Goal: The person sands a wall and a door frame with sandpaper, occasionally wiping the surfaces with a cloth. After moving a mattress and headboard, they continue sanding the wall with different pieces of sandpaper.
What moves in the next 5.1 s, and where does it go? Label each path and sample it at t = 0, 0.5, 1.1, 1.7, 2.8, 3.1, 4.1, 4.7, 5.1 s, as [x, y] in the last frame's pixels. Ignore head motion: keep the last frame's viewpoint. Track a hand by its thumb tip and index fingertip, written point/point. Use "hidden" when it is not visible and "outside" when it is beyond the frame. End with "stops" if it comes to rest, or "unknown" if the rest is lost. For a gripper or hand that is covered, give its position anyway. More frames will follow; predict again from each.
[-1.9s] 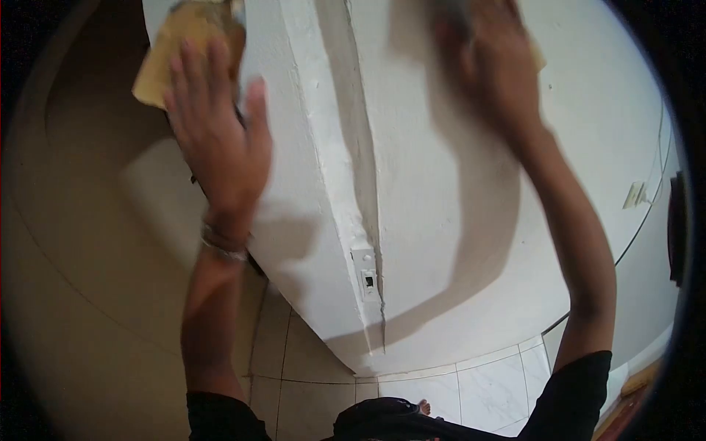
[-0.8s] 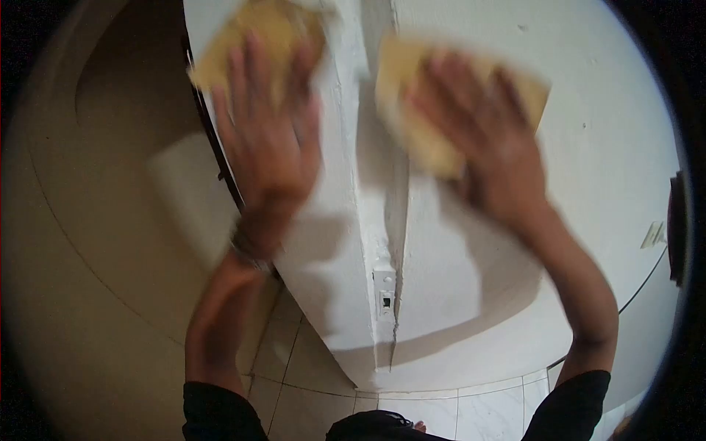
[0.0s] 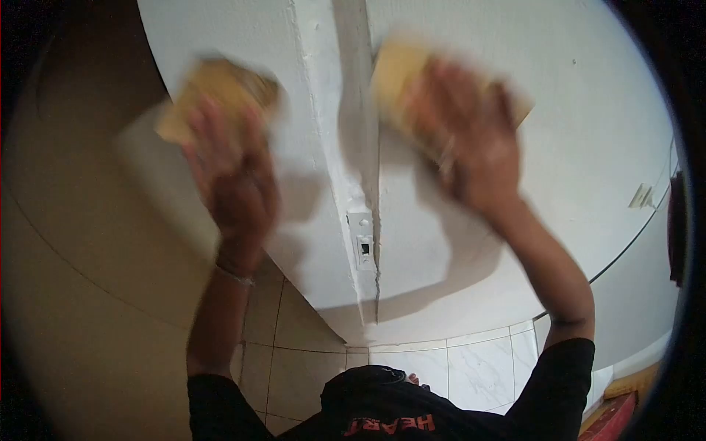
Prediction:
yellow-backed grey sandpaper sheet: [218, 99] [307, 252] [309, 257] [314, 283] [341, 289] [254, 221] [304, 276] [330, 276] [340, 285]
yellow-backed grey sandpaper sheet: [443, 94] [419, 249] [413, 267] [402, 292] [402, 291] [479, 184] [414, 273] [410, 278] [399, 287]
left hand: [267, 144]/[253, 101] [323, 261]/[320, 241] [327, 268]/[324, 246] [334, 295]/[318, 275] [354, 305]/[343, 280] [316, 246]/[274, 227] [334, 288]/[314, 270] [349, 290]/[345, 267] [360, 298]/[354, 281]
right hand: [436, 137]/[412, 92] [407, 267]/[403, 240] [404, 286]/[398, 258] [395, 306]/[392, 282] [386, 302]/[387, 280] [436, 216]/[473, 179] [397, 284]/[408, 258] [393, 293]/[397, 268] [382, 302]/[384, 278]

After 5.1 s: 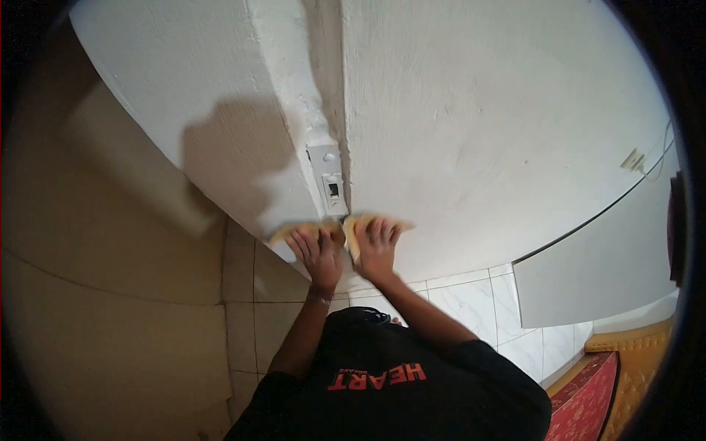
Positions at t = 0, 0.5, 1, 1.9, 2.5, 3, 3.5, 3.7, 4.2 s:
yellow-backed grey sandpaper sheet: [307, 233] [280, 199] [254, 164] [278, 231] [267, 233] [277, 242] [271, 235] [270, 231] [271, 242]
yellow-backed grey sandpaper sheet: [373, 232] [372, 196] [382, 149] [374, 232] [373, 236] [382, 239] [378, 229] [386, 224] [382, 240]
left hand: [331, 245]/[322, 228] [323, 209]/[303, 186] [308, 183]/[282, 147] [312, 236]/[282, 226] [304, 236]/[268, 225] [303, 247]/[271, 238] [304, 239]/[273, 229] [309, 236]/[272, 225] [294, 252]/[269, 238]
right hand: [356, 248]/[356, 222] [340, 219]/[350, 184] [350, 188]/[363, 141] [358, 251]/[363, 222] [361, 250]/[358, 223] [368, 250]/[369, 227] [359, 243]/[359, 220] [369, 238]/[365, 213] [367, 250]/[366, 229]

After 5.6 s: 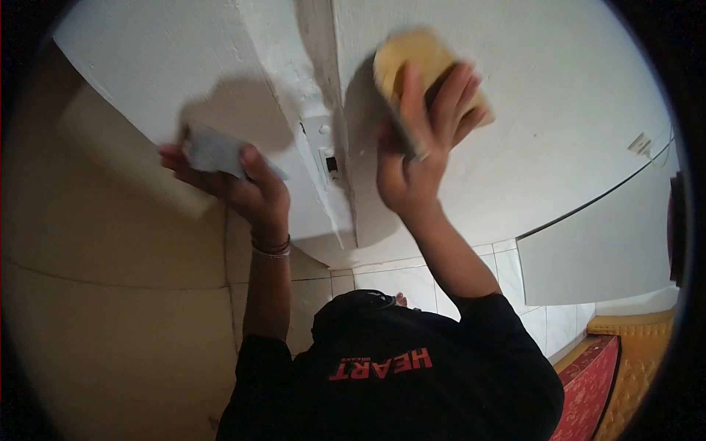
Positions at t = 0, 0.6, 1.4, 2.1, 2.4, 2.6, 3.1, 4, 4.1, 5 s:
yellow-backed grey sandpaper sheet: [221, 152] [228, 155] [283, 202] [251, 196] [265, 203] [284, 213] [248, 162] [249, 190] [195, 178] [318, 237]
yellow-backed grey sandpaper sheet: [428, 86] [419, 88] [391, 184] [393, 196] [432, 180] [460, 146] [434, 114] [468, 158] [525, 128] [383, 229]
left hand: [256, 149]/[177, 152] [261, 154]/[189, 149] [303, 193]/[266, 184] [285, 188]/[258, 172] [302, 197]/[264, 188] [322, 207]/[302, 199] [288, 162]/[221, 155] [274, 194]/[219, 186] [226, 186]/[173, 180] [340, 253]/[319, 234]
right hand: [392, 130]/[404, 70] [384, 129]/[405, 72] [365, 197]/[373, 173] [369, 209]/[376, 186] [404, 194]/[420, 168] [419, 169]/[439, 131] [390, 143]/[401, 96] [436, 171]/[468, 142] [480, 145]/[522, 116] [366, 249]/[370, 224]

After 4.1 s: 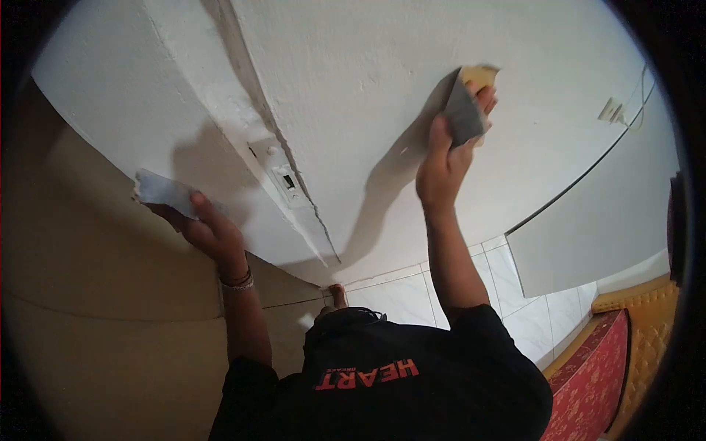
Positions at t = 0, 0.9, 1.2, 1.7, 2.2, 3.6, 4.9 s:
yellow-backed grey sandpaper sheet: [169, 193] [296, 249] [318, 262] [327, 277] [343, 239] [481, 148] [422, 167]
yellow-backed grey sandpaper sheet: [471, 103] [359, 235] [376, 253] [362, 282] [341, 274] [224, 216] [274, 239]
left hand: [196, 198]/[151, 197] [319, 263]/[297, 246] [299, 255]/[310, 258] [312, 262]/[314, 249] [333, 273]/[321, 261] [260, 211]/[222, 203] [300, 243]/[275, 225]
right hand: [429, 128]/[466, 93] [345, 256]/[345, 231] [399, 234]/[377, 236] [380, 257]/[360, 260] [372, 256]/[356, 257] [457, 156]/[481, 142] [394, 185]/[421, 163]

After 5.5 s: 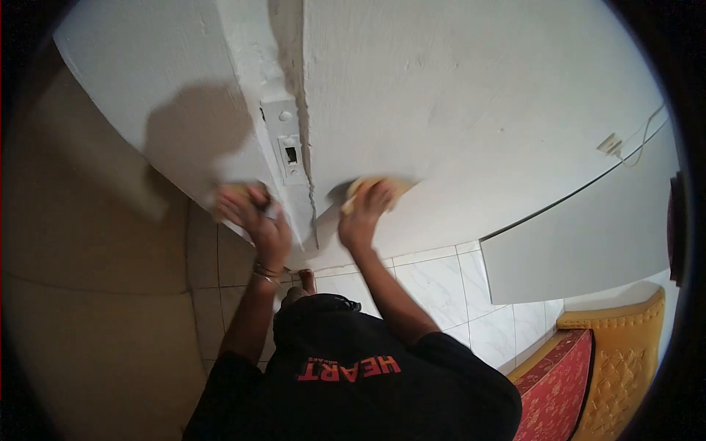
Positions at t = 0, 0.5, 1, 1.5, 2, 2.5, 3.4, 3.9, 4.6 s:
yellow-backed grey sandpaper sheet: [379, 191] [453, 162] [502, 143] [522, 158] [475, 186] [426, 199] [399, 189] [306, 236] [373, 266]
yellow-backed grey sandpaper sheet: [243, 203] [256, 198] [258, 202] [262, 207] [225, 181] [209, 158] [308, 232] [279, 210] [361, 274]
left hand: [276, 203]/[246, 184] [290, 201]/[253, 180] [292, 203]/[253, 190] [300, 210]/[263, 197] [265, 178]/[208, 171] [260, 160]/[219, 137] [283, 215]/[298, 218] [253, 255]/[266, 227] [366, 273]/[354, 271]
right hand: [343, 204]/[367, 181] [407, 166]/[444, 155] [473, 149]/[500, 143] [510, 161]/[513, 155] [464, 186]/[478, 186] [410, 204]/[431, 193] [419, 212]/[420, 183] [324, 214]/[330, 227] unknown

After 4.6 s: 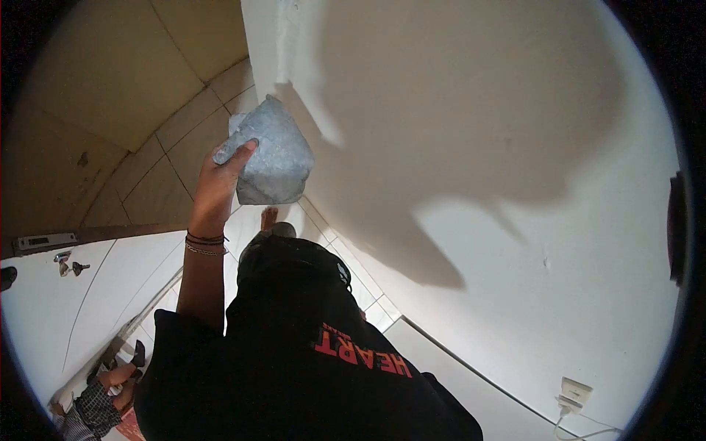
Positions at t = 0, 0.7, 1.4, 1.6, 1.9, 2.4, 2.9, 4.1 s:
yellow-backed grey sandpaper sheet: [270, 154] [244, 88] [279, 131] [302, 168] [304, 195] [316, 163] [322, 169] [489, 379]
yellow-backed grey sandpaper sheet: [254, 146] [233, 80] [266, 119] [289, 157] [289, 181] [312, 148] [319, 153] [282, 110]
left hand: [254, 143]/[257, 142] [233, 80]/[240, 86] [265, 117]/[270, 118] [287, 153]/[290, 152] [291, 182]/[289, 176] [310, 136]/[309, 139] [321, 145]/[320, 145] [309, 155]/[293, 124]

